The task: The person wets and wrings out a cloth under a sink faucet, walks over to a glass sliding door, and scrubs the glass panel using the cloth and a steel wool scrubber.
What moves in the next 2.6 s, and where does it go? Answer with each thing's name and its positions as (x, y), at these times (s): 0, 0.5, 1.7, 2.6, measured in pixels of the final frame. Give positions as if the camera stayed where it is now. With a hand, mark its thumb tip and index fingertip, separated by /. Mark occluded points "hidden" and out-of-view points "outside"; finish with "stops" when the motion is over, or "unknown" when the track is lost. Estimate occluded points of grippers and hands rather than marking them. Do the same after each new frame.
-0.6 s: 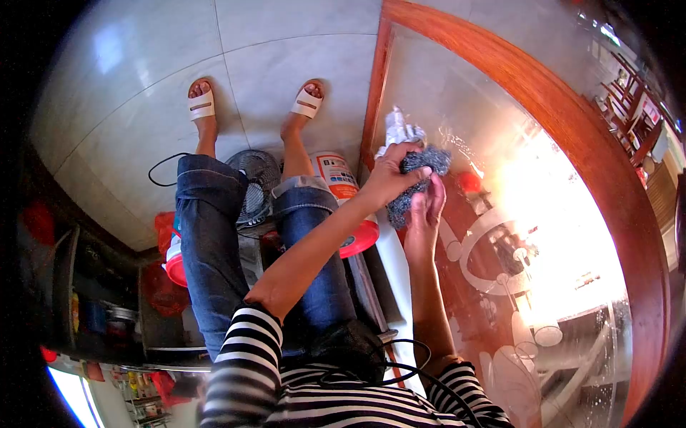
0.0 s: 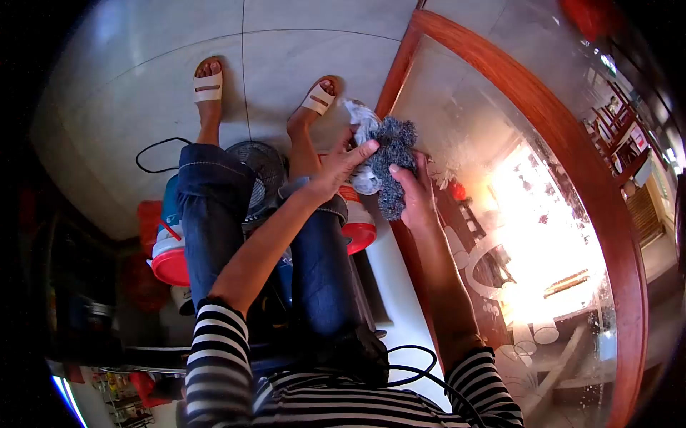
white crumpled cloth: (362, 139) (317, 121) (311, 85) (320, 82)
gray steel wool scrubber: (393, 160) (433, 127) (440, 140) (436, 130)
left hand: (376, 142)/(370, 129) (332, 130)/(323, 112) (322, 117)/(309, 95) (329, 114)/(317, 91)
right hand: (395, 166)/(398, 151) (429, 139)/(437, 127) (433, 152)/(440, 148) (428, 141)/(440, 133)

